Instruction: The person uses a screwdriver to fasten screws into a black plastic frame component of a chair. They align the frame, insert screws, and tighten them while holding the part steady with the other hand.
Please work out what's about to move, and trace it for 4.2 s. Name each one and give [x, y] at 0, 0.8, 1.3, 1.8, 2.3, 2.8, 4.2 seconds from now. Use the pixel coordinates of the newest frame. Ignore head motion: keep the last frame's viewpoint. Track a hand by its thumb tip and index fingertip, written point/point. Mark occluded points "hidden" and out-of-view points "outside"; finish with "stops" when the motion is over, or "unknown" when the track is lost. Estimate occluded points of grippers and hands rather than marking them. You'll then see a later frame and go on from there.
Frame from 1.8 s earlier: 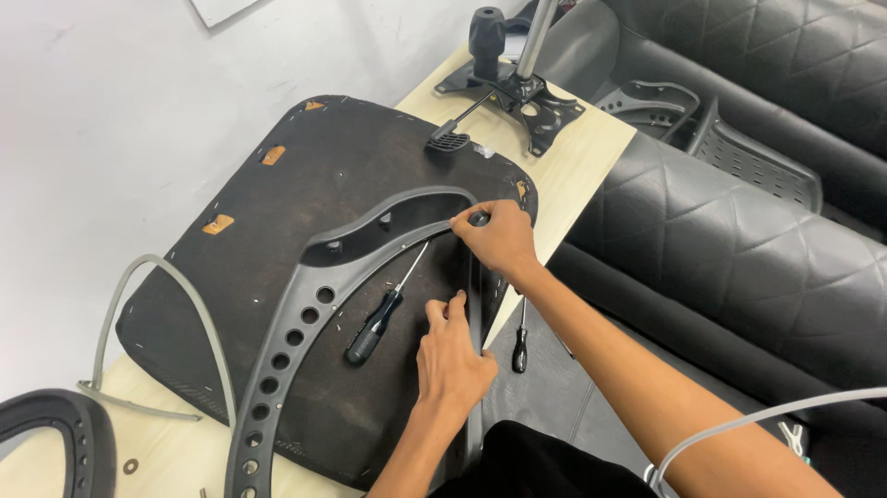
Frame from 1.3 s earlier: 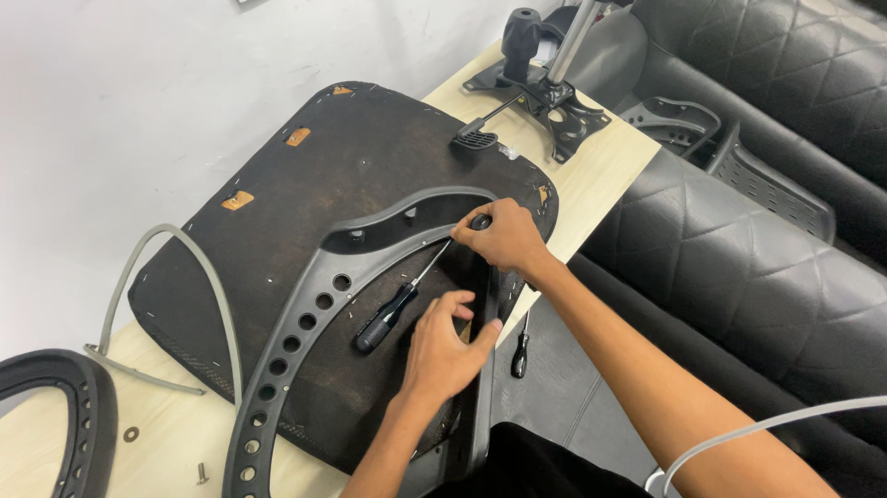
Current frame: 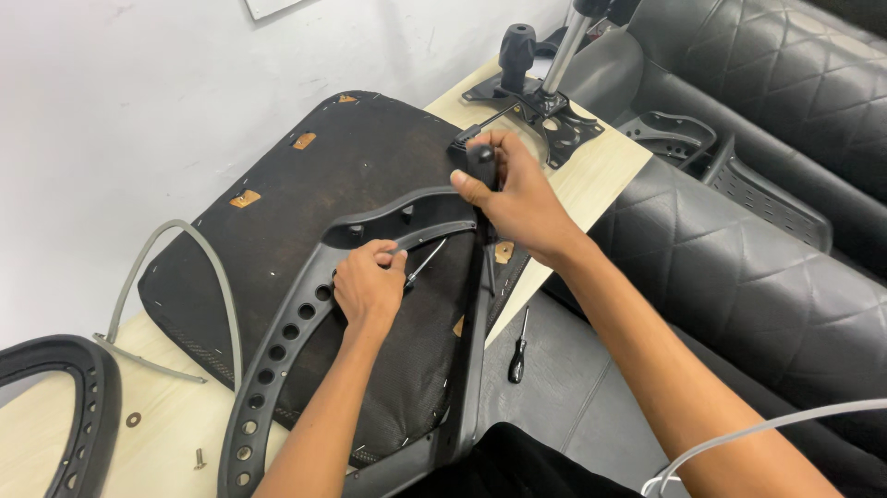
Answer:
black-handled screwdriver: [481, 169] [456, 182] [444, 186] [440, 185] [450, 182] [455, 194] [455, 207]
black plastic armrest frame with holes: [313, 281] [318, 280] [316, 275] [323, 265] [320, 279] stops
left hand: [400, 255]/[391, 246] [409, 253]/[403, 241] [414, 249]/[410, 242] [416, 248]/[412, 241] [419, 259]/[411, 251] stops
right hand: [455, 178]/[468, 150] [452, 183]/[467, 146] [435, 186]/[445, 147] [420, 186]/[446, 149] [457, 180]/[448, 131] [474, 196]/[459, 156] [484, 218]/[453, 182]

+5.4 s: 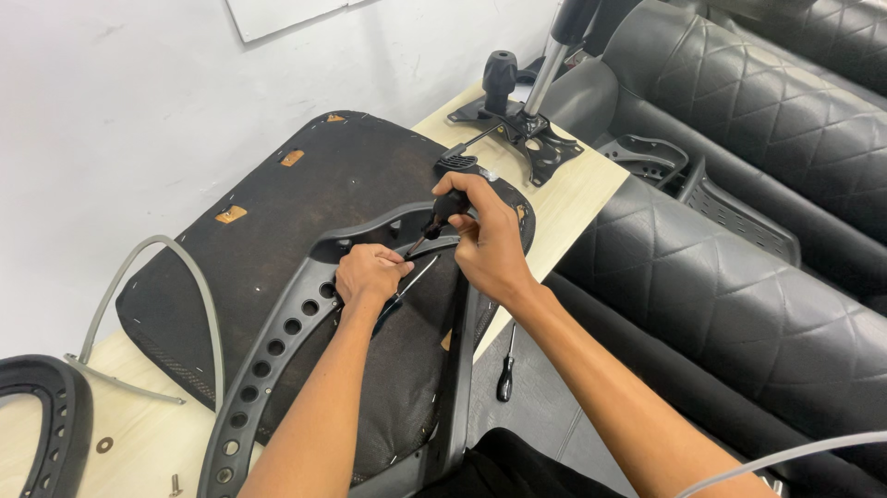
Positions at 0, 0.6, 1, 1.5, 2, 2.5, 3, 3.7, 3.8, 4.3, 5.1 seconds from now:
black-handled screwdriver: [442, 216] [420, 203] [392, 231] [394, 209] [395, 219] [409, 200] [416, 209] [420, 211] [420, 211] [422, 171] [422, 180]
left hand: [409, 268]/[401, 266] [409, 263]/[400, 254] [392, 243]/[389, 268] [408, 266]/[402, 261] [409, 263]/[400, 261] stops
right hand: [469, 228]/[438, 191] [408, 186]/[407, 169] [358, 196]/[386, 253] [422, 130]/[396, 173] [377, 116]/[374, 158] [397, 116]/[404, 167] [399, 182]/[441, 193] [430, 197]/[409, 197] [429, 200]/[407, 199] [400, 174]/[420, 139] [396, 182]/[397, 159]

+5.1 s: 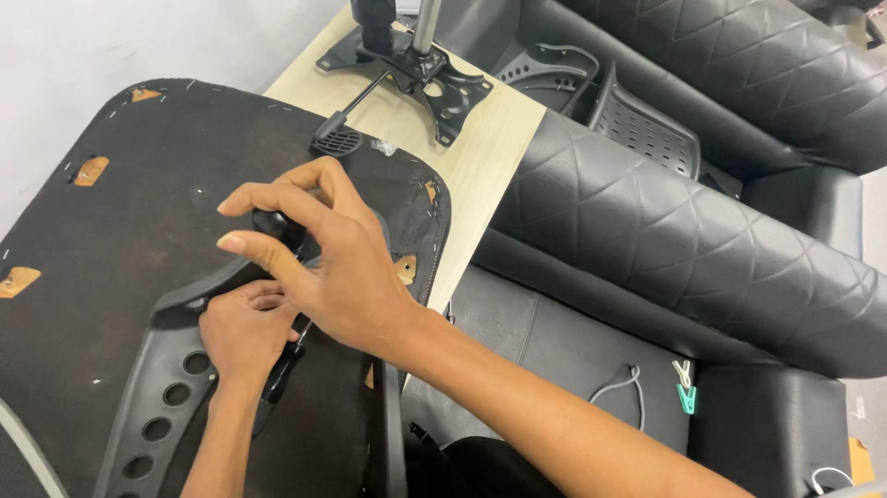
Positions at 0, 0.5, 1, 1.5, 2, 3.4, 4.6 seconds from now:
black-handled screwdriver: [281, 231] [277, 215] [259, 223] [255, 214] [264, 223] [269, 211] [274, 204]
right hand: [233, 247]/[227, 205] [229, 219]/[218, 182] [204, 240]/[213, 203] [257, 211]/[204, 170] [262, 206]/[212, 193] [236, 229]/[229, 194] [254, 210]/[263, 173]

